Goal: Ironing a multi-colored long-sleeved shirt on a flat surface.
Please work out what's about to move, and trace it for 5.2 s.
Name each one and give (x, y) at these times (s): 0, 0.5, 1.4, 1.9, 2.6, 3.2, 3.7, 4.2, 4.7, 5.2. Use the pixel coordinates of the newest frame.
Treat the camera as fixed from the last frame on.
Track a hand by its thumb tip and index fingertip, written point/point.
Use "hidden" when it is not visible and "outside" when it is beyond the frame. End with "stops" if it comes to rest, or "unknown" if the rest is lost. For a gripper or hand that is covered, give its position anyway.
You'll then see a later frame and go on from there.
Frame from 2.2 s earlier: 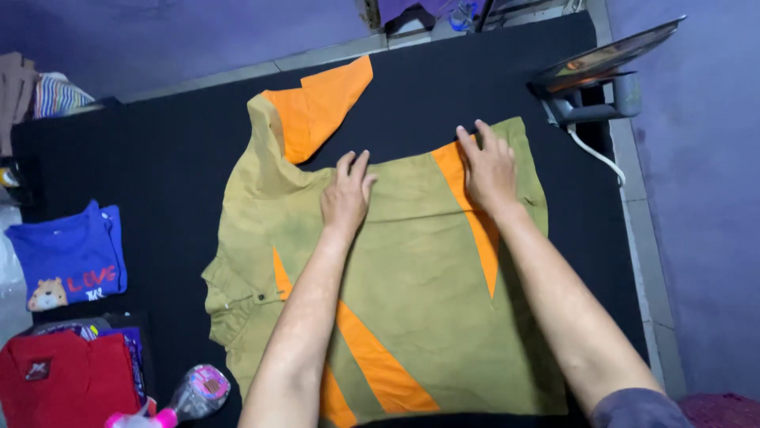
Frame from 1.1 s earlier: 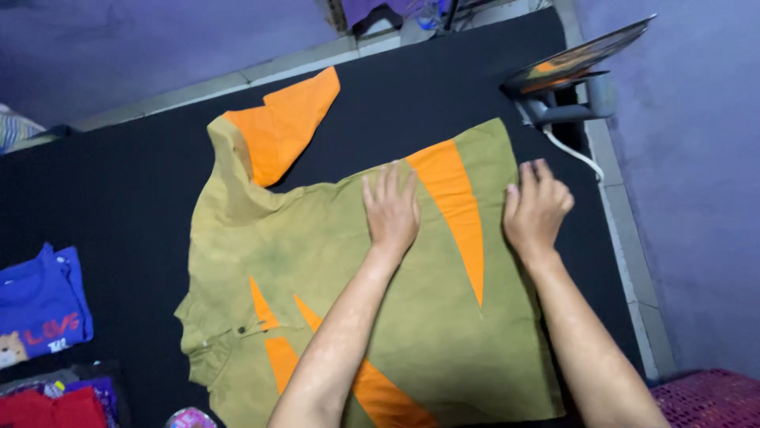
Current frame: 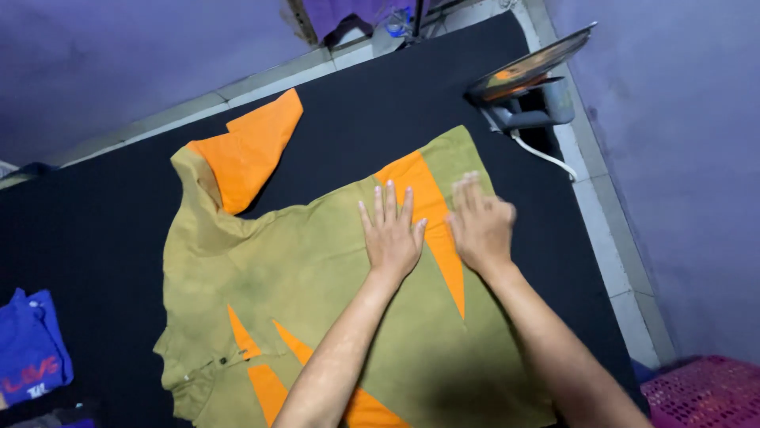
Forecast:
left hand: (424, 220)/(409, 187) (393, 227)/(369, 197) (340, 273)/(325, 244) (334, 280)/(317, 249) (338, 291)/(311, 256) (338, 363)/(309, 334) (393, 386)/(370, 355) (446, 413)/(424, 369) (432, 410)/(406, 369) (403, 341)/(370, 306)
right hand: (460, 217)/(477, 188) (438, 227)/(438, 201) (361, 275)/(354, 241) (387, 209)/(393, 171) (411, 265)/(410, 226) (494, 286)/(519, 257) (493, 331)/(519, 306) (453, 368)/(466, 332) (444, 370)/(451, 334) (509, 203)/(546, 176)

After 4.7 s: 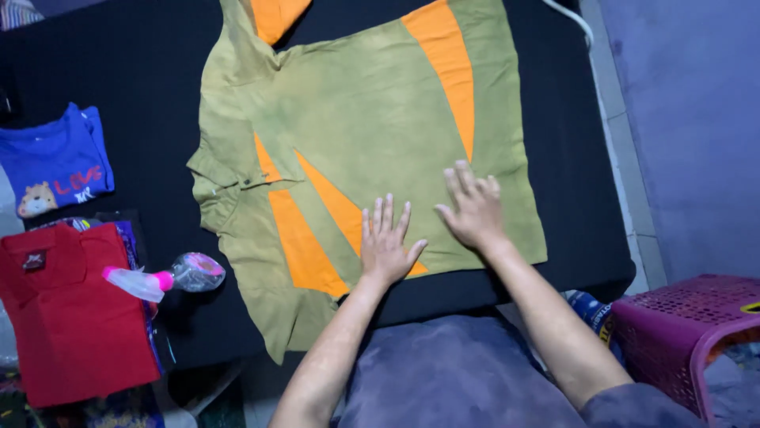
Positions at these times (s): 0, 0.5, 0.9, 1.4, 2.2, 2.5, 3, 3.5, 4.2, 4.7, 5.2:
grey clothes iron: outside outside outside (463, 99) (470, 67) (489, 11) (494, 43) (491, 49) (493, 12) (482, 20) (473, 36)
left hand: (425, 242)/(406, 203) (405, 181)/(379, 145) (402, 178)/(375, 140) (385, 175)/(355, 142) (386, 173)/(355, 139) (386, 173)/(356, 138) (385, 171)/(355, 137) (390, 128)/(378, 106) outside (439, 50)/(428, 15) (407, 62)/(395, 30)
right hand: (440, 209)/(451, 174) (522, 60)/(562, 31) outside (466, 99)/(489, 92) (467, 64)/(489, 55) outside (494, 35)/(522, 35) (488, 45)/(514, 45) (488, 22)/(512, 23) (475, 29)/(500, 26) (466, 44)/(487, 35)

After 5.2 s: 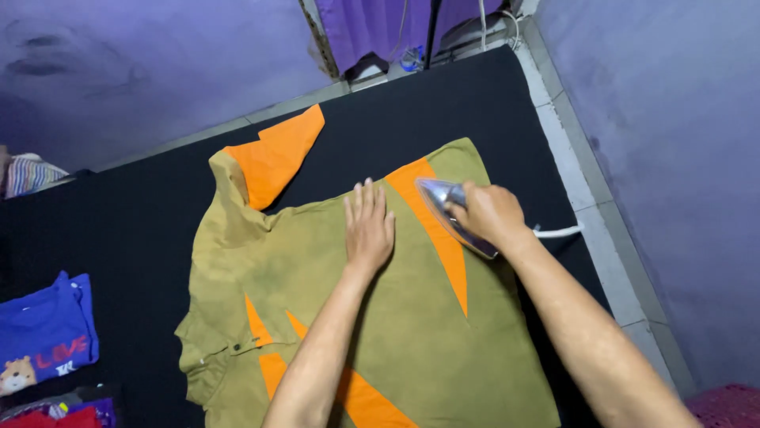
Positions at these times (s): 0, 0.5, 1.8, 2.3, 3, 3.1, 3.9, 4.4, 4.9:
grey clothes iron: (454, 213) (433, 207) (476, 197) (475, 262) (479, 288) (482, 290) (485, 242) (487, 278) (491, 298)
left hand: (393, 214)/(379, 187) (352, 322)/(319, 296) (351, 324)/(318, 296) (351, 323)/(316, 296) outside/(458, 427) outside outside/(530, 424) outside/(542, 414) outside
right hand: (448, 205)/(468, 196) (426, 198)/(445, 188) (469, 181)/(496, 176) (472, 247)/(499, 243) (478, 274)/(504, 270) (479, 276)/(506, 269) (480, 224)/(508, 221) (485, 266)/(513, 261) (493, 287)/(517, 285)

